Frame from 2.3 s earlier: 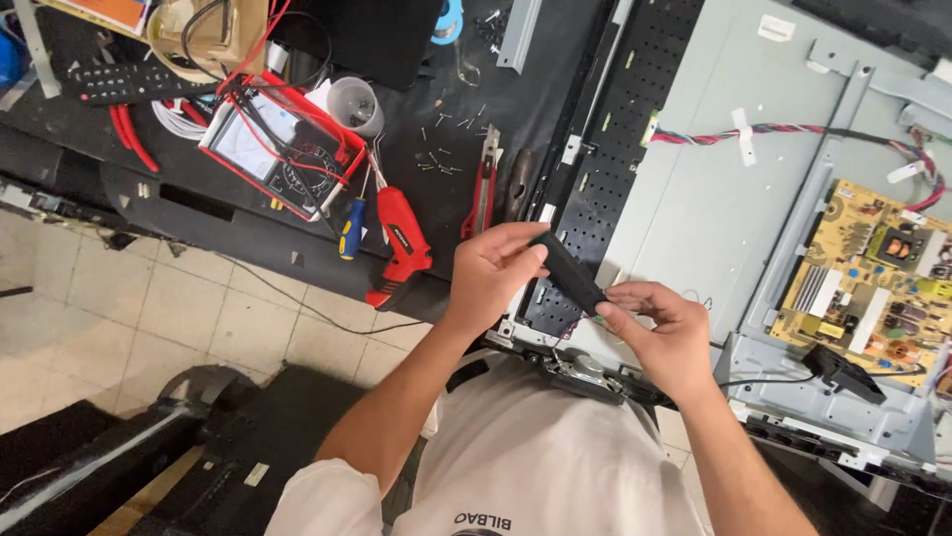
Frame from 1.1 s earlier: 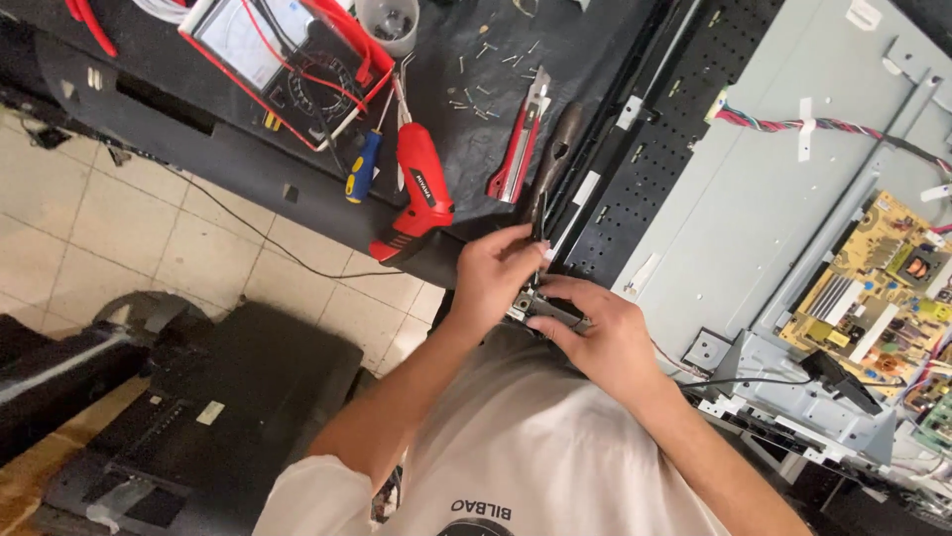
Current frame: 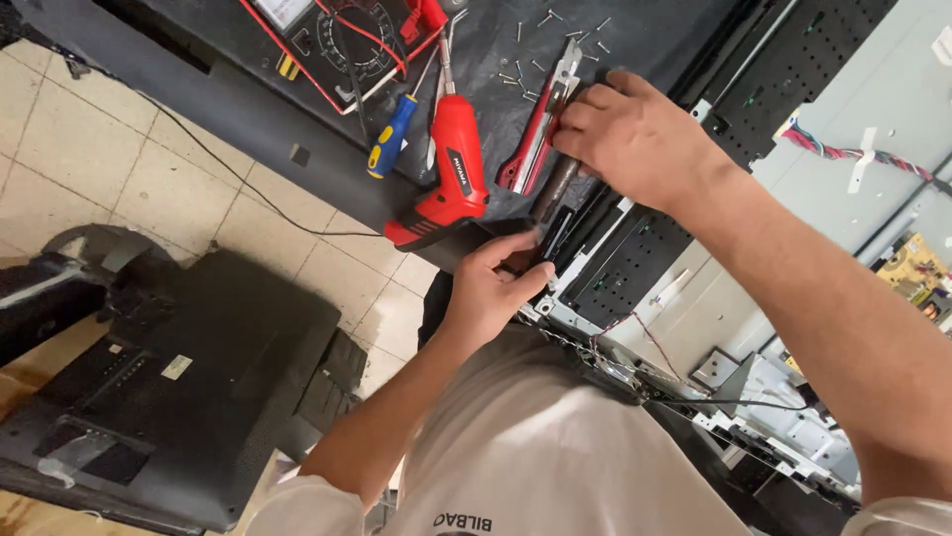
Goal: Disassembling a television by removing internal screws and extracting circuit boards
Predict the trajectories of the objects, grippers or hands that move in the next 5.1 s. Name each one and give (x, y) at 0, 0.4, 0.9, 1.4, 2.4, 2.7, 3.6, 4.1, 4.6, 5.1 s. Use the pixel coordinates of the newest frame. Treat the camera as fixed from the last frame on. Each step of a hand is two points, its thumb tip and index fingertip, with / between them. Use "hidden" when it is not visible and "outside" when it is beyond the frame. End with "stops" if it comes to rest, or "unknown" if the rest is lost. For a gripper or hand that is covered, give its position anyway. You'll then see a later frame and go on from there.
black button strip with green circuit board: (552, 241) (538, 230) (571, 245) (583, 244) (607, 227) (590, 233) (576, 237) (574, 241) (575, 236) (576, 232)
rusty metal hollow punch: (562, 176) (546, 160) (557, 125) stops
left hand: (548, 268)/(542, 237) (541, 255)/(531, 221) (560, 253)/(564, 229) (518, 255)/(521, 248) (501, 290)/(503, 282) (512, 288)/(512, 281) (535, 282)/(536, 270) (544, 285)/(536, 274) (542, 279)/(536, 270) (543, 276)/(535, 269)
right hand: (578, 151)/(563, 143) (565, 147)/(556, 119) (593, 236)/(585, 211) (610, 234)/(603, 212) (640, 199)/(631, 185) (618, 204)/(609, 193) (615, 211)/(602, 198) (615, 212)/(604, 206) (613, 221)/(604, 203) (615, 226)/(614, 203)

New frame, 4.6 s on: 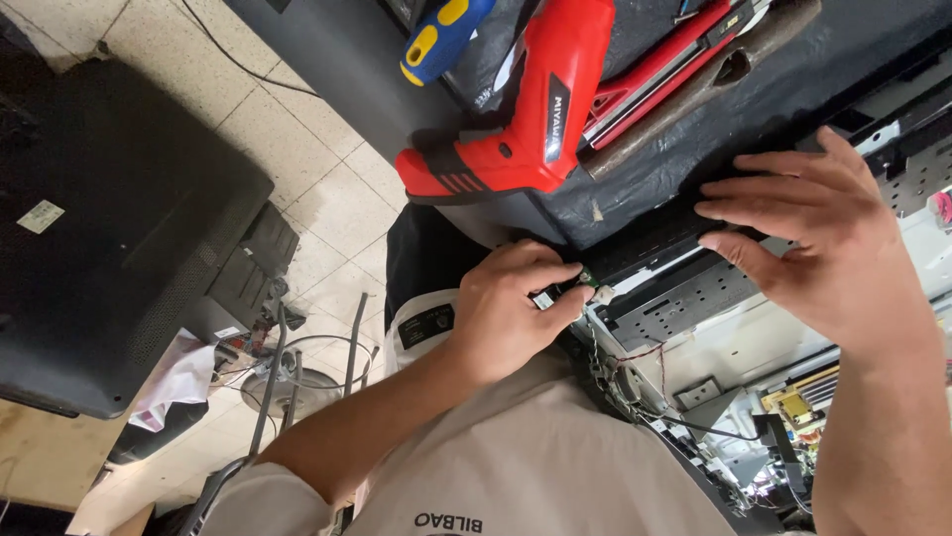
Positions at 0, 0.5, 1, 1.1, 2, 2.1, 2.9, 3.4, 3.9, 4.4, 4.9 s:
black button strip with green circuit board: (649, 246) (657, 246) (651, 239) (647, 240) (677, 329) (689, 350) (641, 264) (642, 246) (634, 251) stops
left hand: (586, 284)/(580, 269) (596, 289)/(586, 273) (597, 289)/(587, 275) (594, 288)/(583, 278) (644, 346)/(626, 344) (640, 314)/(646, 262) (575, 299)/(579, 287) (599, 300)/(591, 280) (605, 296)/(585, 282) (599, 292)/(575, 273) (598, 303)/(563, 279)
right hand: (704, 243)/(704, 217) (710, 254)/(720, 224) (705, 246)/(712, 228) (705, 246)/(710, 226) (680, 295)/(668, 219) (668, 304)/(642, 225) (693, 262)/(700, 232) (676, 268)/(688, 231) (683, 247)/(692, 235) (678, 251)/(691, 231) (676, 252)/(693, 234)

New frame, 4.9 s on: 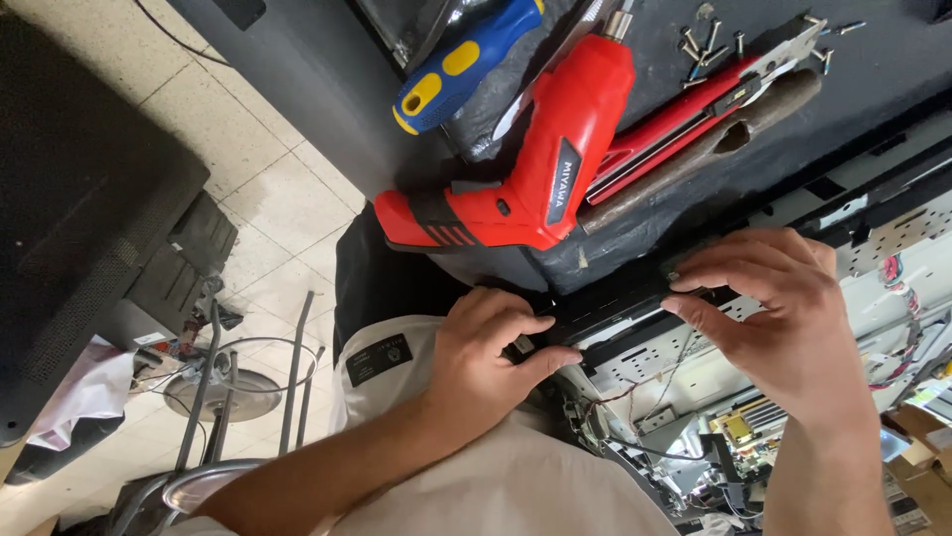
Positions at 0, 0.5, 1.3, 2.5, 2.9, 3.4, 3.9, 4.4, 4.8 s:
black button strip with green circuit board: (613, 302) (612, 301) (611, 305) (614, 298) (632, 251) (632, 281) (629, 295) (662, 291) (660, 284)
left hand: (581, 352)/(546, 326) (572, 347)/(555, 325) (568, 349)/(545, 339) (459, 303)/(468, 294) (482, 327)/(488, 315) (588, 317)/(582, 303) (585, 331)/(574, 323) (600, 322)/(589, 331) (608, 324)/(596, 332)
right hand: (660, 304)/(677, 288) (666, 303)/(679, 285) (675, 306)/(688, 287) (677, 287)/(673, 266) (693, 232)/(689, 223) (680, 252)/(678, 243) (674, 280)/(674, 267) (736, 282)/(776, 237) (694, 288)/(722, 250)

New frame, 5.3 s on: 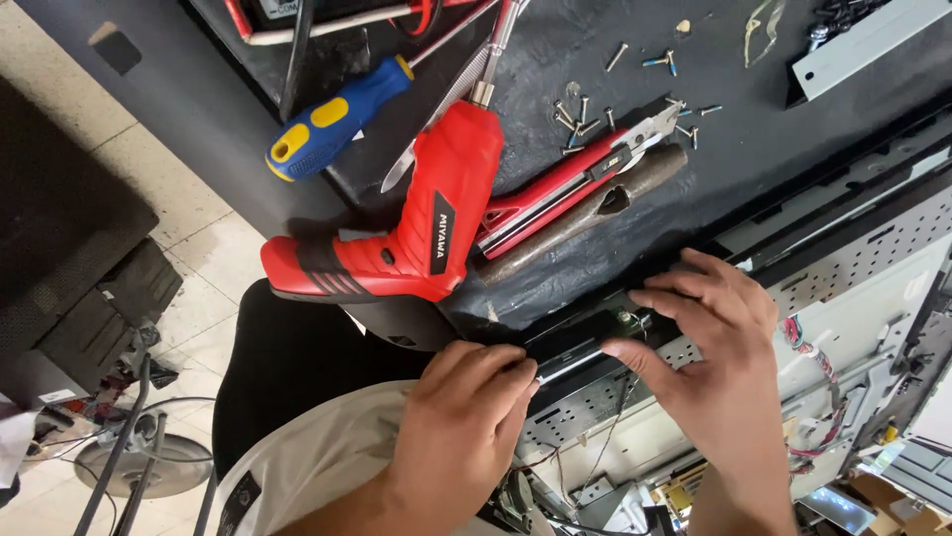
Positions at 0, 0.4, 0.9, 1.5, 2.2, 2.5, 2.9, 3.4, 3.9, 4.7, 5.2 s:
black button strip with green circuit board: (577, 335) (575, 342) (570, 327) (564, 339) (517, 362) hidden hidden hidden hidden hidden hidden
left hand: (535, 381)/(535, 368) (534, 382)/(525, 391) (536, 369)/(522, 382) (529, 387)/(535, 374) (428, 396)/(437, 373) (52, 399)/(80, 378) outside unknown
right hand: (604, 350)/(632, 301) (601, 360)/(628, 318) (600, 344)/(625, 307) (604, 358)/(622, 316) (664, 273)/(637, 268) (627, 208)/(622, 170) unknown

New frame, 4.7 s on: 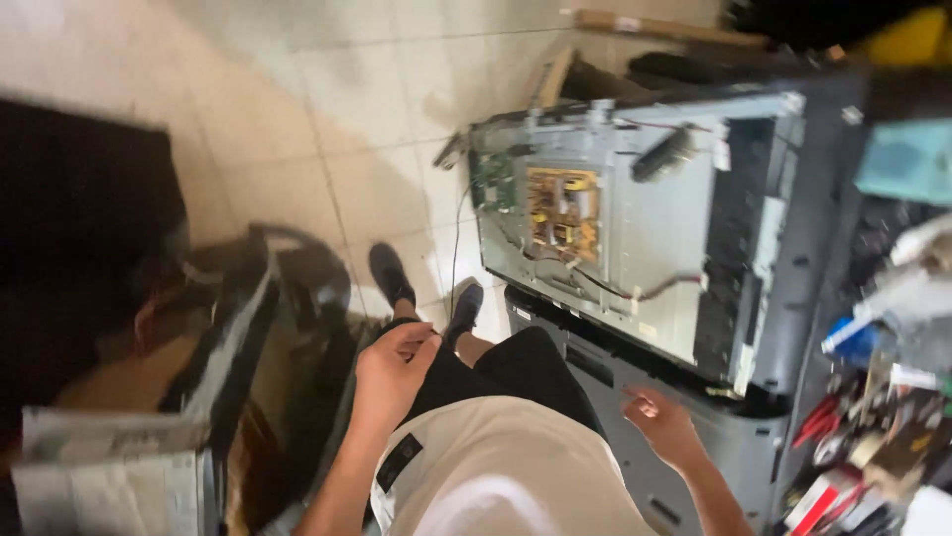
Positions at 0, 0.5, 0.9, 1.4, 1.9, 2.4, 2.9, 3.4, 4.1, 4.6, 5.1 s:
left hand: (433, 341)/(434, 332) (552, 315)/(542, 296) (612, 287)/(601, 267) (594, 69)/(589, 61) (364, 29)/(349, 16) outside (519, 10)/(517, 1) (520, 128)/(518, 114) outside/(678, 522) outside outside
right hand: (626, 407)/(623, 393) (577, 439)/(575, 433) (546, 411)/(543, 407) (481, 377)/(474, 377) (392, 379)/(387, 377) (333, 334)/(330, 331) (178, 185)/(164, 187) (314, 335)/(300, 336) outside outside outside

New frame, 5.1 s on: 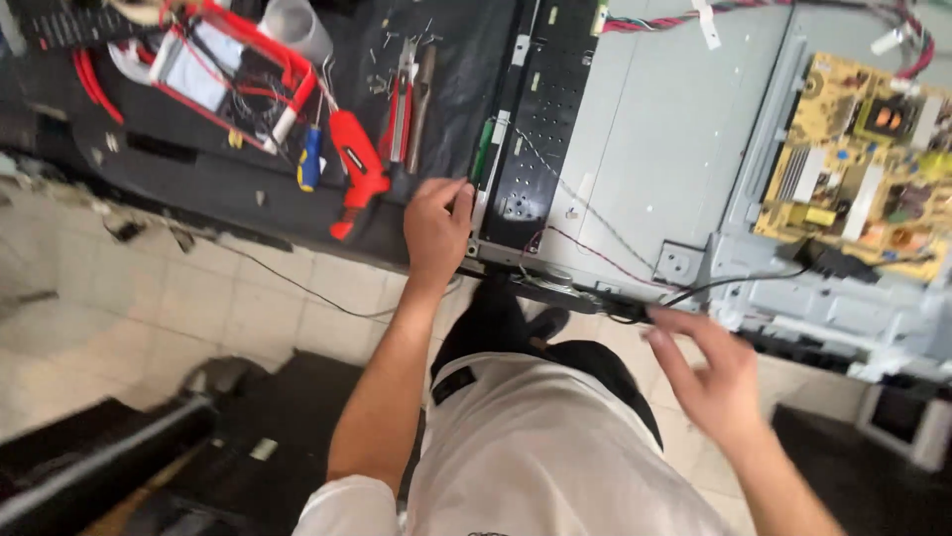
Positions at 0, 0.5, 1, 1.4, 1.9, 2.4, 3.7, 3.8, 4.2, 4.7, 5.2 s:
black button strip with green circuit board: (482, 152) (505, 184) (470, 199) (469, 192) (493, 203) (489, 194) (485, 182) stops
left hand: (466, 186)/(467, 181) (481, 205)/(480, 189) (442, 246)/(435, 236) (460, 224)/(440, 218) (465, 228)/(444, 222) (465, 227)/(448, 226) (469, 217)/(459, 216) (467, 217)/(456, 215) (462, 231)/(446, 228) (454, 228)/(451, 234) (456, 223)/(452, 230)
right hand: (654, 336)/(652, 324) (491, 198)/(478, 167) (476, 182)/(467, 187) (482, 190)/(482, 188) (527, 187)/(519, 183) (519, 184)/(522, 154) (495, 168)/(503, 142) (495, 168)/(504, 142) (497, 166)/(503, 141) (492, 166)/(503, 141) (489, 161)/(502, 135)

